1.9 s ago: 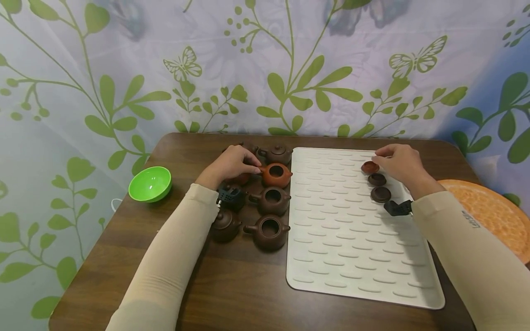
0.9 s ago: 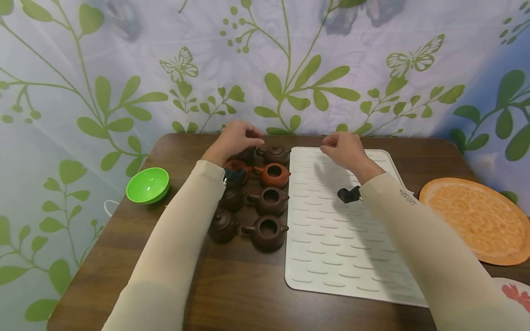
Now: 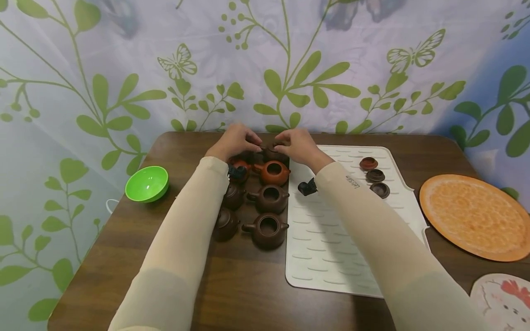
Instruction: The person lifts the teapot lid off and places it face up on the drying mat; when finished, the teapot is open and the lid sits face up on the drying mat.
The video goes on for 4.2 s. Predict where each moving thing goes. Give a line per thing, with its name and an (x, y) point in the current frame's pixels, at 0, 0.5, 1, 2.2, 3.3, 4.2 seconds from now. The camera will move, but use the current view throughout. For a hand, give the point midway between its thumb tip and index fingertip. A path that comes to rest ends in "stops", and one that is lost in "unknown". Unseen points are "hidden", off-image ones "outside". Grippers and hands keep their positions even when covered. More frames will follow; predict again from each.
dark brown teapot lid: (274, 149) (274, 149) (274, 148) (277, 146) (299, 143) (335, 141)
right hand: (279, 143) (276, 143) (277, 143) (283, 141) (303, 138) (338, 136)

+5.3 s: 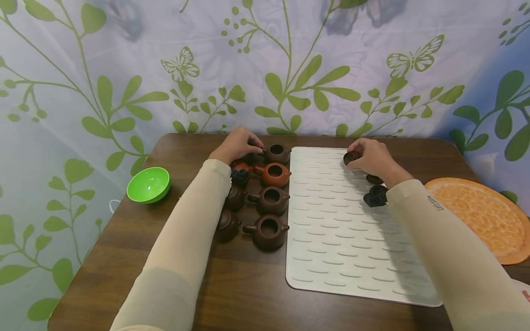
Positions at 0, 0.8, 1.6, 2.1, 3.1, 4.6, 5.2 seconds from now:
left hand: (266, 150) (266, 150) (266, 150) (266, 149) (213, 186) (208, 217) (208, 217)
right hand: (352, 160) (349, 165) (346, 163) (343, 159) (281, 165) (215, 218) (218, 217)

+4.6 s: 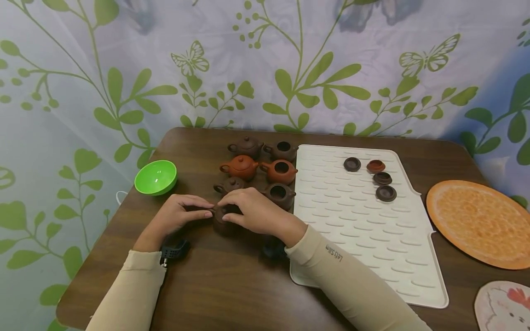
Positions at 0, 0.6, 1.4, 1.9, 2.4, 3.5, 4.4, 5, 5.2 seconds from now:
dark brown teapot lid: (222, 214) (222, 214) (222, 215) (222, 215) (222, 212) (276, 189) (308, 174) (340, 172) (347, 179)
right hand: (223, 213) (226, 213) (224, 213) (224, 212) (224, 208) (277, 182) (310, 174) (337, 172) (346, 178)

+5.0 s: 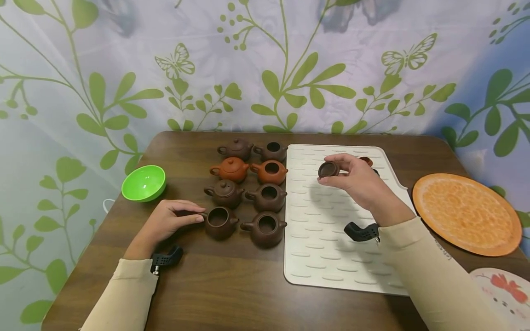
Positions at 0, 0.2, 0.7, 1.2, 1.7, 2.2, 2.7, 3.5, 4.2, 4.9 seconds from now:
dark brown teapot lid: (329, 170) (336, 176) (350, 190) (350, 198) stops
right hand: (326, 170) (336, 176) (348, 192) (350, 201) (350, 203) (349, 203) (348, 200) (315, 184) (247, 183) (222, 186)

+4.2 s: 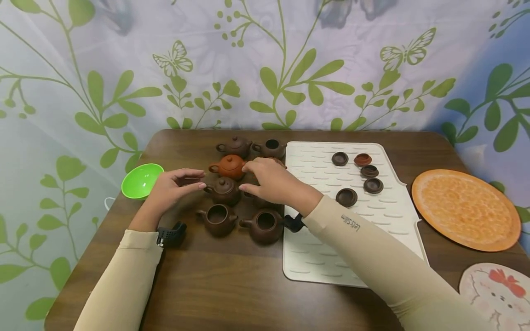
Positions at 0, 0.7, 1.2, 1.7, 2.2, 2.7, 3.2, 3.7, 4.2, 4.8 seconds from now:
dark brown teapot lid: (224, 186) (224, 186) (220, 185) (220, 185) (220, 185) (220, 186) (220, 186) (222, 185) (231, 183) (266, 176)
right hand: (245, 181) (221, 184) (222, 184) (221, 183) (222, 184) (222, 185) (221, 184) (226, 184) (235, 180) (253, 169)

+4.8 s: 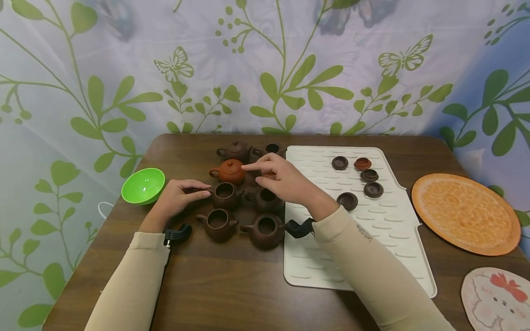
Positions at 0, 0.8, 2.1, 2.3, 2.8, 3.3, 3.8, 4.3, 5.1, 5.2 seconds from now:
dark brown teapot lid: (267, 180) (315, 173) (324, 195) stops
left hand: (212, 192) (212, 192) (212, 191) (212, 192) (213, 192) (212, 192) (213, 191) (212, 189) (211, 170) (212, 169)
right hand: (253, 173) (310, 174) (321, 198) (321, 200) (321, 199) (321, 196) (319, 190) (307, 184) (257, 167) (251, 165)

